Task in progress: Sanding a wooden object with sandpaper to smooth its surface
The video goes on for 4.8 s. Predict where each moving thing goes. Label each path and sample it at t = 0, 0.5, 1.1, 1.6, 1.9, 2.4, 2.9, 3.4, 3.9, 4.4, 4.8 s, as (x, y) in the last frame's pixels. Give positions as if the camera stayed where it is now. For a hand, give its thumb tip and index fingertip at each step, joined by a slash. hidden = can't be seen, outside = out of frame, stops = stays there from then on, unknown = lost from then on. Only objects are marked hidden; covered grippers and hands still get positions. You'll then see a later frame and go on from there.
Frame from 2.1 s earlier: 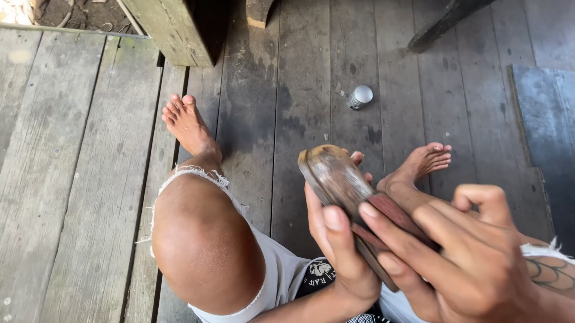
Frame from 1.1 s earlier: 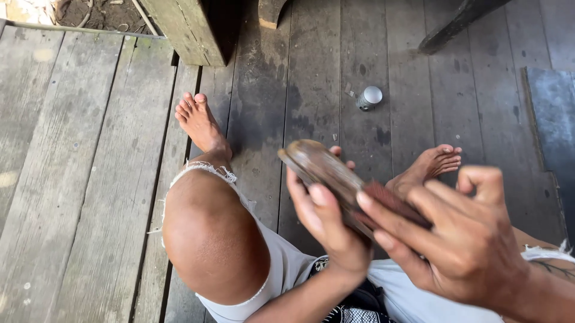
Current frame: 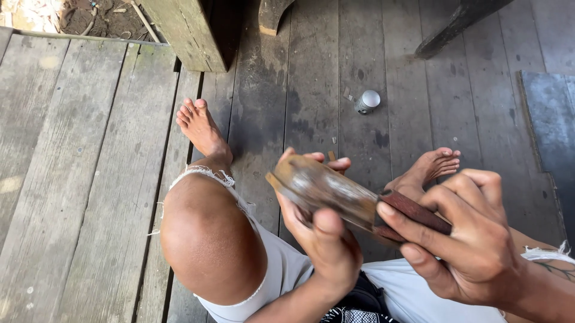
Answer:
oblong rusty brown cover: (334, 193) (346, 217) (316, 204) (346, 214) (330, 206) (347, 217) (323, 199) (345, 206) (337, 199) (318, 196) (323, 200)
folded red-brown sandpaper: (409, 214) (408, 215) (405, 229) (403, 224) (409, 226) (397, 218) (396, 222) (400, 222) (390, 206) (405, 220) (417, 223)
left hand: (328, 221)/(293, 150) (369, 262)/(312, 176) (292, 237)/(268, 166) (337, 252)/(309, 171) (297, 229)/(290, 162) (345, 261)/(321, 174) (284, 221)/(282, 159) (327, 235)/(305, 171) (326, 216)/(311, 167) (279, 209)/(294, 161) (263, 212)/(302, 163)
right hand: (402, 245)/(383, 210) (398, 248)/(379, 222) (396, 258)/(377, 230) (395, 258)/(375, 224) (403, 255)/(382, 223) (390, 256)/(366, 221) (394, 254)/(369, 224) (394, 256)/(371, 221) (385, 236)/(362, 205) (401, 249)/(379, 219) (411, 251)/(387, 219)

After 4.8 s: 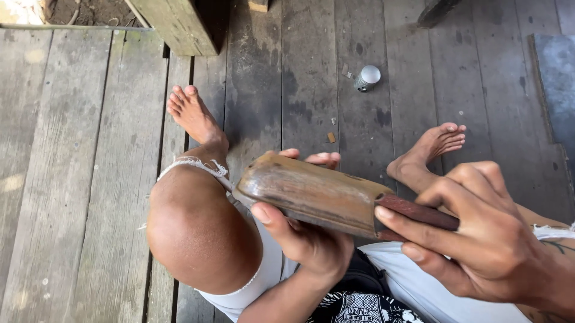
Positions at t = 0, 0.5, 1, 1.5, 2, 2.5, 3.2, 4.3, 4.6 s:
oblong rusty brown cover: (314, 195) (315, 199) (325, 195) (307, 185) (312, 186) (323, 190) (325, 190) (333, 200) (330, 197)
folded red-brown sandpaper: (413, 214) (402, 216) (381, 210) (385, 209) (385, 201) (379, 197) (395, 208) (389, 209) (385, 202)
left hand: (251, 209)/(292, 155) (254, 218)/(290, 154) (278, 207)/(314, 161) (245, 193)/(289, 149) (265, 199)/(279, 148) (305, 207)/(313, 160) (308, 210)/(290, 152) (324, 226)/(310, 159) (323, 223)/(308, 158)
right hand: (408, 244)/(383, 211) (397, 250)/(373, 216) (381, 242)/(354, 214) (385, 241)/(355, 214) (385, 227)/(355, 206) (379, 225)/(350, 199) (392, 237)/(371, 211) (382, 240)/(360, 210) (382, 236)/(360, 207)

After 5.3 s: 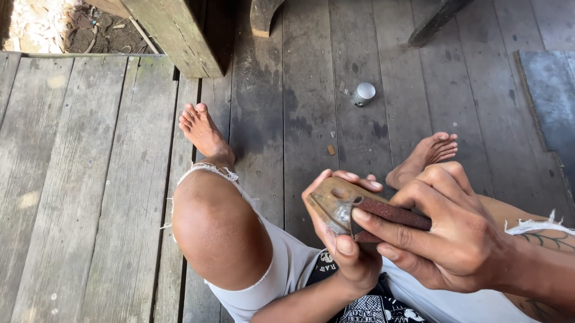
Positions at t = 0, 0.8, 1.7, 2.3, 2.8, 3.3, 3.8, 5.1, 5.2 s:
oblong rusty brown cover: (343, 205) (320, 205) (326, 216) (354, 213) (360, 201) (349, 171) (367, 167) (342, 191) (342, 192)
folded red-brown sandpaper: (390, 215) (458, 169) (503, 185) (486, 200) (472, 213) (414, 192) (404, 176) (413, 204) (417, 203)
left hand: (345, 238)/(331, 171) (252, 228)/(273, 161) (238, 187)/(291, 159) (282, 179)/(355, 168) (287, 176)/(329, 150) (308, 168)/(315, 139) (341, 174)/(352, 140) (282, 206)/(299, 147) (288, 207)/(298, 148)
right hand: (386, 248)/(362, 218) (439, 205)/(426, 176) (482, 190)/(492, 221) unknown

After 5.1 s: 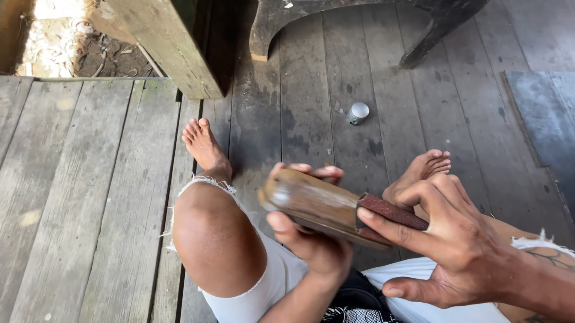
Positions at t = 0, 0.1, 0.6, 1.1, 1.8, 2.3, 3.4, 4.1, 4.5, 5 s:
oblong rusty brown cover: (323, 205) (324, 206) (343, 212) (326, 206) (327, 206) (315, 202) (313, 186) (331, 192) (321, 187) (329, 190)
folded red-brown sandpaper: (390, 215) (393, 214) (381, 209) (381, 217) (367, 208) (384, 208) (379, 209) (372, 195) (369, 204) (359, 196)
left hand: (267, 219)/(283, 164) (272, 220)/(282, 165) (321, 225)/(324, 168) (271, 201)/(299, 164) (285, 208)/(301, 168) (254, 197)/(284, 164) (252, 177)/(304, 164) (294, 187)/(308, 163) (276, 186)/(300, 163) (302, 196)/(318, 167)
right hand: (387, 288)/(365, 217) (388, 287)/(368, 217) (382, 300)/(355, 214) (383, 301)/(357, 220) (365, 292)/(342, 211) (378, 289)/(360, 212) (369, 285)/(358, 207) (367, 279)/(351, 194) (362, 281)/(348, 203) (357, 286)/(338, 197)

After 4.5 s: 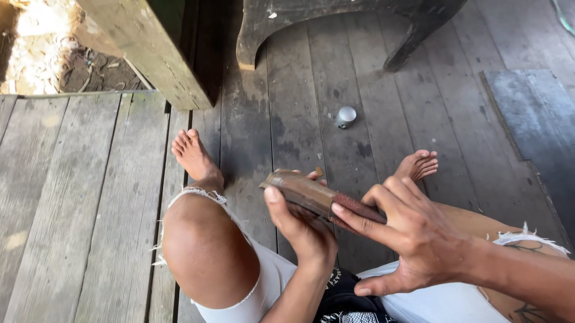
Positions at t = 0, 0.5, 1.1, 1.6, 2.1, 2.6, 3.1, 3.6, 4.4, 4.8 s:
oblong rusty brown cover: (311, 196) (319, 198) (305, 201) (325, 217) (333, 215) (318, 213) (300, 209) (312, 218) (299, 210) (307, 213)
folded red-brown sandpaper: (357, 210) (346, 203) (356, 218) (344, 197) (352, 194) (346, 196) (365, 230) (338, 208) (348, 219) (338, 211)
left hand: (267, 196)/(290, 172) (292, 205)/(308, 175) (256, 196)/(286, 177) (309, 215)/(320, 183) (343, 229)/(317, 184) (301, 218)/(306, 185) (239, 207)/(270, 181) (299, 226)/(312, 191) (254, 214)/(274, 183) (295, 224)/(314, 193)
right hand: (353, 287)/(336, 210) (348, 292)/(326, 205) (360, 297)/(335, 217) (356, 299)/(318, 198) (370, 301)/(326, 199) (354, 284)/(322, 196) (368, 304)/(342, 234) (355, 303)/(315, 209) (364, 300)/(325, 217) (347, 301)/(316, 211)

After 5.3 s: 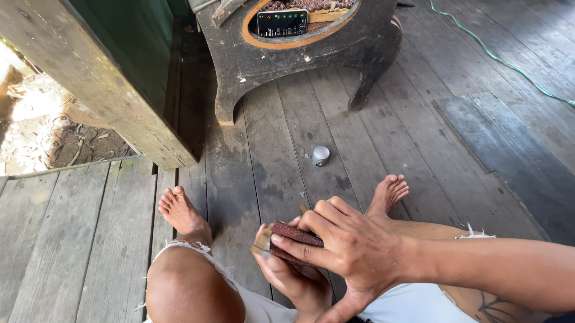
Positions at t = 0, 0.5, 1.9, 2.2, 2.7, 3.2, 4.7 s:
oblong rusty brown cover: (277, 248) (273, 238) (279, 238) (289, 243) (287, 237) (265, 227) (305, 241)
folded red-brown sandpaper: (296, 237) (319, 243) (300, 235) (290, 221) (290, 210) (282, 215) (301, 209)
left hand: (268, 262)/(276, 227) (220, 246)/(254, 218) (242, 238)/(278, 219) (256, 237)/(288, 217) (249, 227)/(279, 208) (229, 236)/(253, 214) (270, 203)/(297, 204)
right hand: (313, 320)/(276, 240) (336, 318)/(299, 246) (319, 312)/(284, 239) (308, 300)/(274, 225) (312, 284)/(278, 213) (304, 293)/(267, 216) (311, 240)/(287, 218)

